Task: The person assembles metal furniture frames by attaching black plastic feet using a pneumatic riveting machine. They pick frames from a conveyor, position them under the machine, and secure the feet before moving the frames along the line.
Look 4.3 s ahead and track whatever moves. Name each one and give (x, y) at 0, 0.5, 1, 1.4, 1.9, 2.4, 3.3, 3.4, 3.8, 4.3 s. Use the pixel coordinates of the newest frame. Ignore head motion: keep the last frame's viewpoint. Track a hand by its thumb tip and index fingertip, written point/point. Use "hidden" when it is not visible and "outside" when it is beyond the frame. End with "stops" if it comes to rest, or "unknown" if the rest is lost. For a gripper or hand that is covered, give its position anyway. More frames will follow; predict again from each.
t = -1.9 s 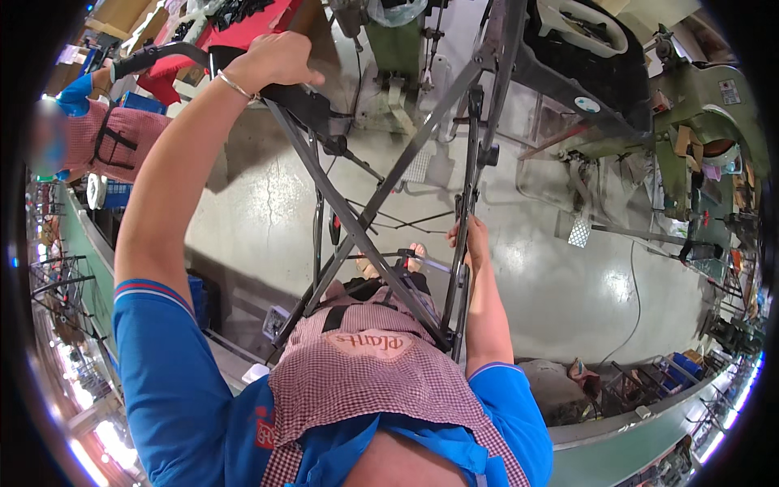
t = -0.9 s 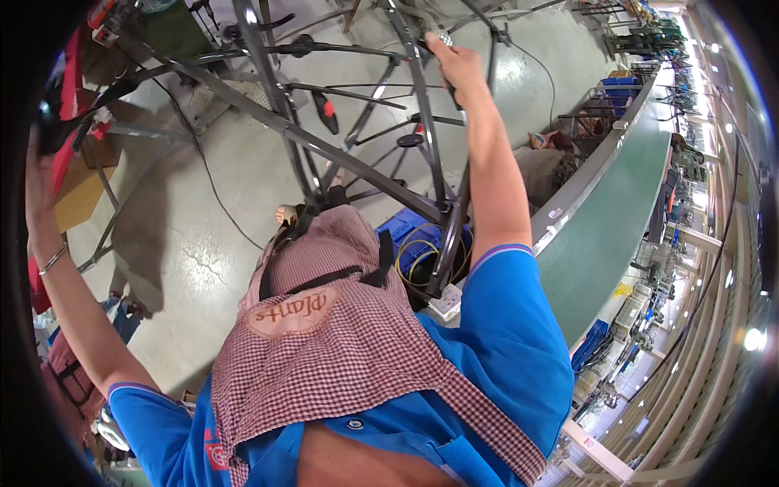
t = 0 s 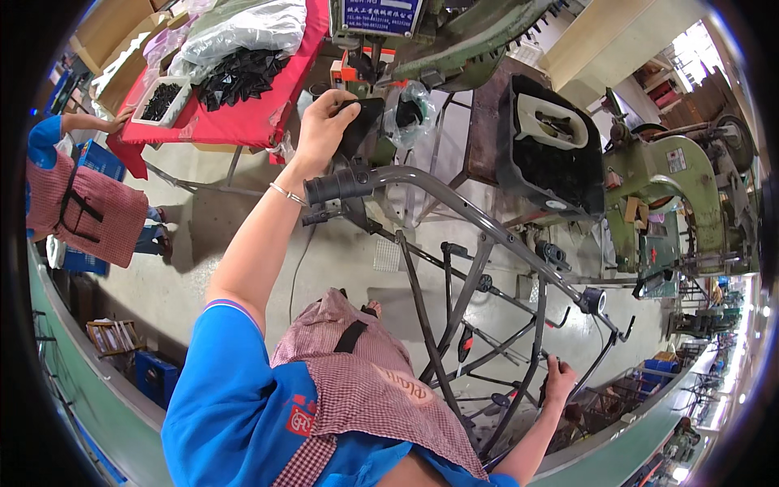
dark metal tube frame: (487, 292) (479, 262) (396, 136) (400, 146) (401, 142) (402, 144) (514, 417) (525, 435) outside (255, 438)
black strap: (359, 128) (361, 125) (351, 135) (358, 144) (357, 143) (356, 143) hidden hidden hidden hidden
left hand: (357, 109)/(356, 103) (359, 105)/(351, 99) (316, 103)/(311, 99) (317, 120)/(313, 104) (313, 122)/(314, 106) (311, 123)/(314, 105) (411, 265)/(431, 247) (477, 303)/(505, 278) unknown
right hand: (551, 359)/(554, 377) (543, 338)/(544, 358) (538, 314)/(536, 334) (537, 309)/(535, 328) (537, 306)/(537, 328) (537, 304)/(535, 324) (421, 375)/(428, 379) (409, 387)/(416, 390) (339, 411)/(343, 410) (238, 389)/(245, 378)

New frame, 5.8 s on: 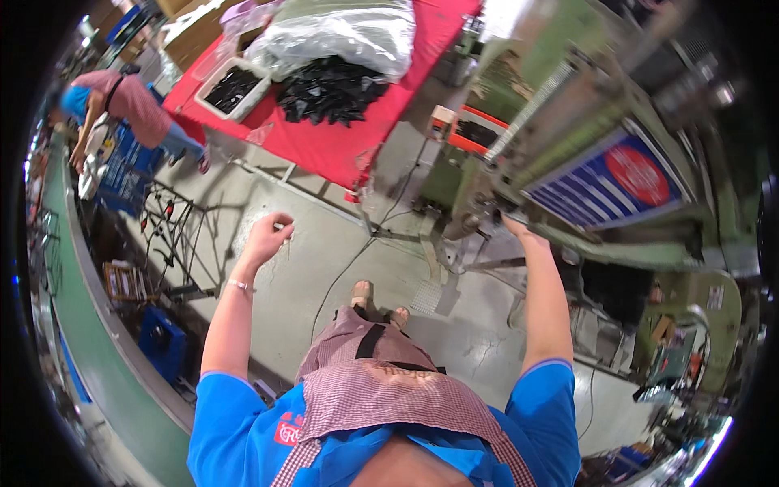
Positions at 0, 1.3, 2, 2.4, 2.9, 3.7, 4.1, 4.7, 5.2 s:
small black plastic piece: (280, 226) (331, 207) (425, 226) (403, 244) (420, 231) hidden hidden hidden (635, 333)
left hand: (290, 228)/(290, 223) (330, 204)/(338, 202) (423, 221)/(426, 222) (399, 241)/(396, 244) (415, 221)/(419, 224) (421, 224)/(421, 228) (594, 298)/(593, 297) (586, 267)/(587, 266) (631, 335)/(635, 335)
right hand: (509, 203)/(514, 196) (515, 203)/(516, 205) (524, 201)/(526, 201) (521, 207)/(525, 205) (517, 202)/(521, 199) (553, 310)/(553, 306) (555, 379)/(553, 378) (638, 401)/(637, 400) (657, 380)/(655, 385)

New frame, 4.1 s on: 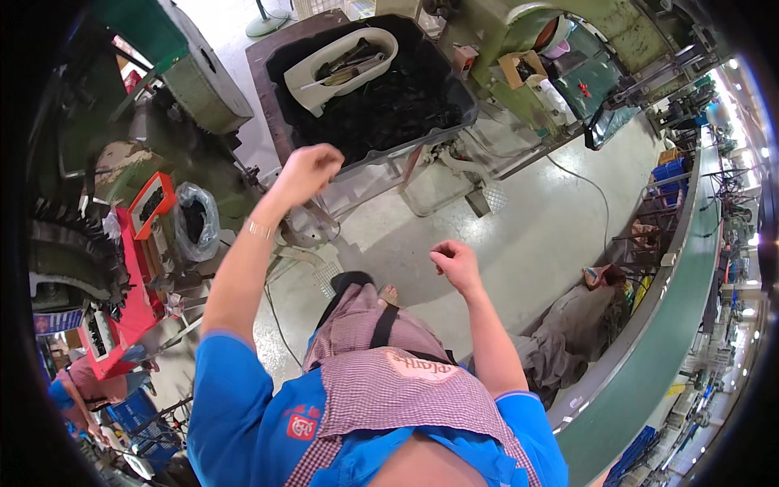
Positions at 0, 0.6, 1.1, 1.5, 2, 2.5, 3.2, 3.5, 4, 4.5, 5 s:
black strap: hidden hidden hidden hidden (569, 120) (567, 121) (627, 151) (576, 188) (549, 162) (510, 146) (509, 154)
small black plastic piece: hidden hidden (479, 111) (552, 165) (584, 140) (589, 142) (596, 146) (584, 153) hidden hidden hidden
left hand: (338, 168)/(340, 166) (358, 131)/(360, 128) (478, 118)/(484, 111) (553, 171)/(554, 165) (582, 141)/(583, 138) (592, 134)/(589, 131) (594, 146)/(593, 142) (581, 149)/(579, 144) (564, 111)/(562, 111) (552, 111)/(550, 109) (557, 122)/(554, 120)
right hand: (433, 254)/(433, 253) (580, 159)/(579, 158) (578, 115)/(582, 122) (588, 136)/(586, 123) (588, 147)/(588, 131) (603, 126)/(600, 123) (654, 128)/(654, 125) (609, 162)/(607, 154) (598, 133)/(592, 123) (576, 122)/(571, 116) (580, 94)/(585, 95)

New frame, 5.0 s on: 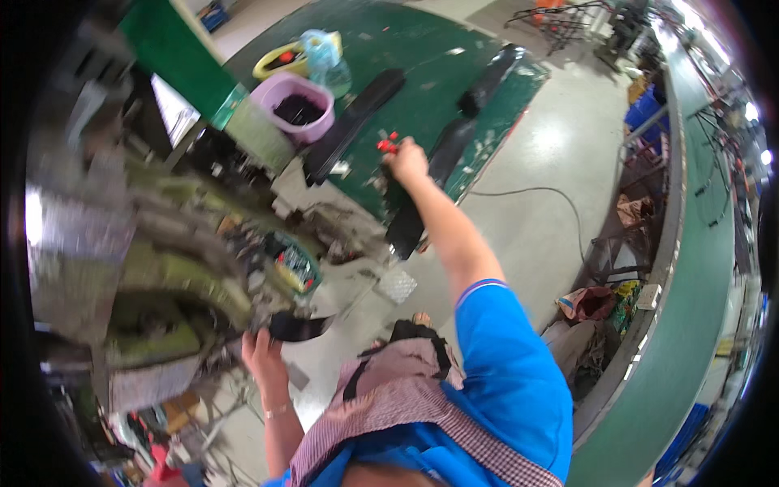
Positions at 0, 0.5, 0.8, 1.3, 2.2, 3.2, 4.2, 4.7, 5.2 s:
dark metal tube frame: (718, 152) (718, 152) (718, 152) (718, 152) (718, 152) (757, 236) (645, 476) outside outside
small red plastic clip: (389, 146) hidden hidden hidden hidden hidden hidden (412, 452) (331, 346)
left hand: (263, 330)/(260, 328) (317, 357)/(319, 356) (393, 318)/(393, 316) (561, 260)/(560, 259) (679, 208)/(676, 189) (721, 183)/(716, 163) unknown
right hand: (388, 157)/(404, 148) (462, 205)/(465, 207) (577, 251)/(576, 251) (664, 324)/(663, 323) (704, 219)/(700, 219) (725, 376)/(719, 377) outside (402, 455)/(413, 450) (319, 341)/(336, 343)

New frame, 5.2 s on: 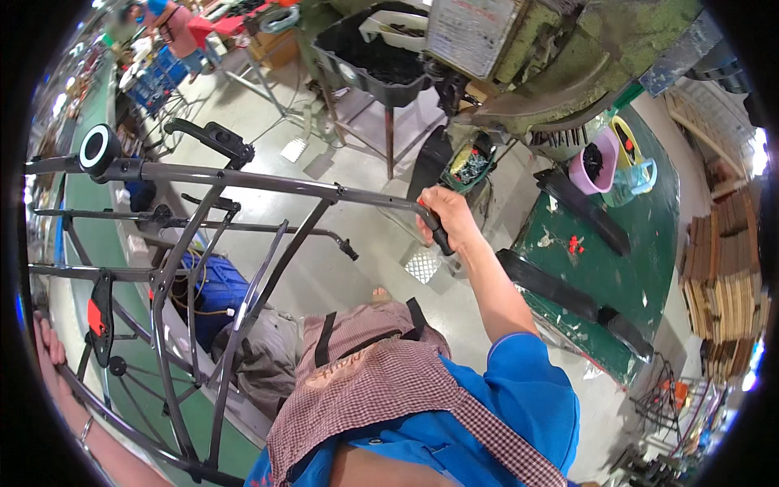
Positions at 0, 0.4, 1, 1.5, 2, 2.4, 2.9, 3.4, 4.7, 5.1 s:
dark metal tube frame: (201, 268) (319, 65) (306, 38) (317, 34) (324, 27) (325, 28) (310, 28) (284, 57) (217, 86) (228, 85)
black strap: (430, 164) (430, 164) (430, 164) (430, 164) (430, 164) (430, 164) (441, 170) (452, 181) outside (290, 68)
small red plastic clip: (421, 201) hidden hidden hidden (449, 136) (450, 143) (448, 145) (462, 162) hidden hidden
right hand: (427, 190)/(423, 206) (468, 155)/(463, 168) (497, 158)/(491, 159) (462, 148)/(474, 143) (465, 156)/(489, 157) (475, 162)/(492, 173) (465, 162)/(486, 169) (354, 172)/(356, 169) (256, 38)/(257, 38) (257, 70)/(261, 72)

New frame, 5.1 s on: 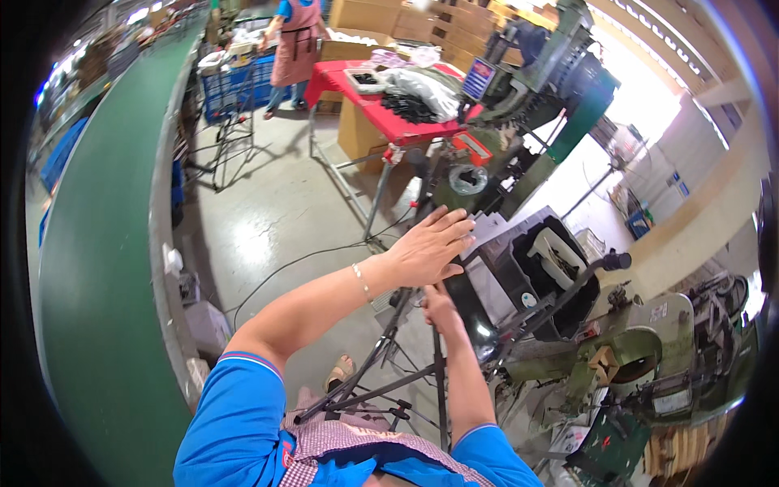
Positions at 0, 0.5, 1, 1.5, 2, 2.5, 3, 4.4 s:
dark metal tube frame: (426, 347) (427, 281) (410, 289) (464, 331) (441, 326) (446, 211) (448, 194) (440, 202)
black strap: (469, 304) (439, 244) (425, 181) (440, 188) (431, 177) (430, 196) (432, 202) (426, 199)
left hand: (455, 269)/(467, 240) (431, 215)/(436, 209) (416, 142)/(417, 137) (438, 154)/(442, 151) (448, 143)/(450, 141) (430, 127)/(431, 133) (432, 124)/(435, 126) (419, 130)/(422, 125)
right hand: (426, 284)/(424, 282) (481, 303)/(485, 303) (451, 332)/(440, 340) (503, 407)/(489, 422) (466, 387)/(453, 405) (462, 325)/(453, 335) (474, 296)/(466, 305) (467, 299)/(458, 312)

